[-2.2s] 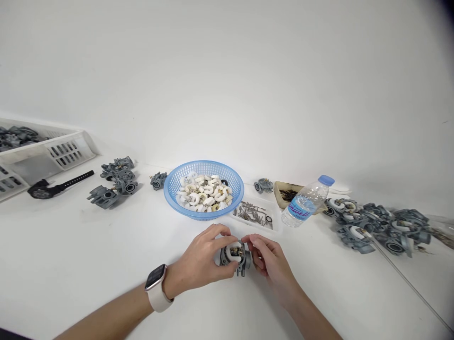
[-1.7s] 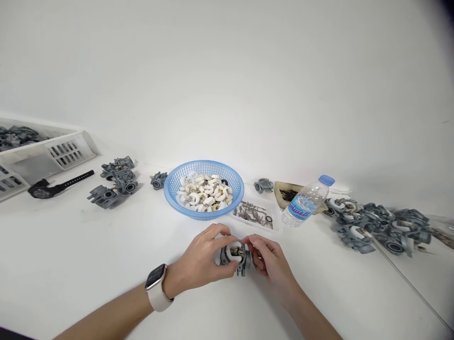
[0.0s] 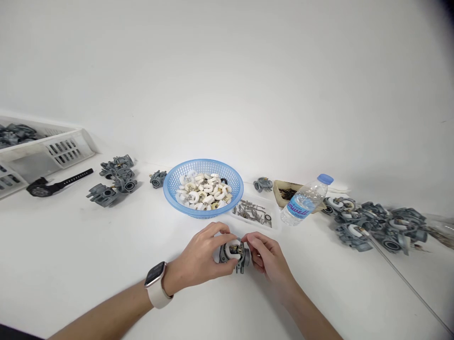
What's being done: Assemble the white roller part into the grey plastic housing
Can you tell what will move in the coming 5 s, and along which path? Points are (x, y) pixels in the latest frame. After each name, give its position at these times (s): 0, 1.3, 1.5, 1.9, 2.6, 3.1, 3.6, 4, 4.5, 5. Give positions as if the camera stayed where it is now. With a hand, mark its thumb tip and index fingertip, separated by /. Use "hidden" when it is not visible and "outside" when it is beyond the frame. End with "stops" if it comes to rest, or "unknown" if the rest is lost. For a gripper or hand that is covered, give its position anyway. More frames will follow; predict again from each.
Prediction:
right hand: (248, 234)/(243, 243) (245, 258)/(242, 244) (245, 258)/(242, 244) (245, 258)/(242, 245) (245, 261)/(241, 247) (246, 261)/(241, 246) (248, 259)/(244, 252) (248, 258)/(242, 249) stops

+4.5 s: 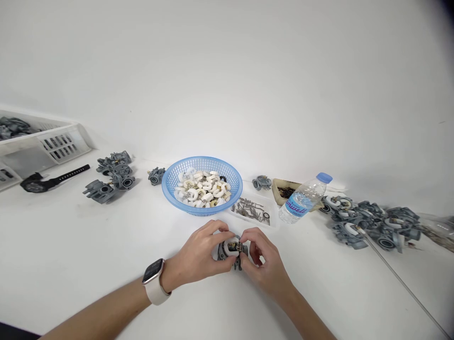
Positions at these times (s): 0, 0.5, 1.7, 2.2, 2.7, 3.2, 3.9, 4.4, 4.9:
right hand: (246, 255)/(241, 246) (245, 253)/(241, 244) (247, 250)/(242, 238) (245, 254)/(239, 240) (249, 246)/(242, 243) (248, 246)/(244, 252) (249, 246)/(246, 252) (249, 246)/(245, 251) (246, 242)/(246, 252)

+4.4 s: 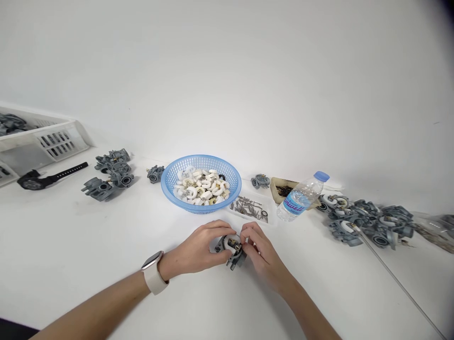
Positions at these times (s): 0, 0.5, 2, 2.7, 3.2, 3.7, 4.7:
right hand: (247, 242)/(243, 248) (245, 239)/(244, 248) (245, 232)/(247, 241) (246, 229)/(246, 238) (247, 230)/(247, 240) (244, 230)/(245, 240) (240, 229)/(241, 238)

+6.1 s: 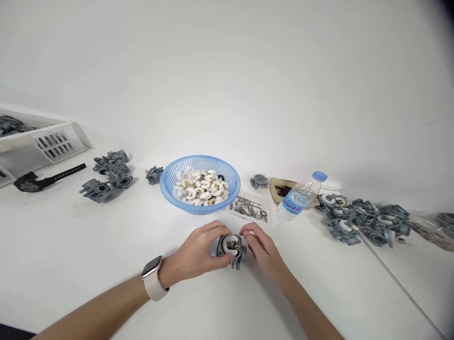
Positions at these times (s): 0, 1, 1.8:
right hand: (244, 230)/(240, 238) (244, 248)/(242, 238) (242, 255)/(240, 242)

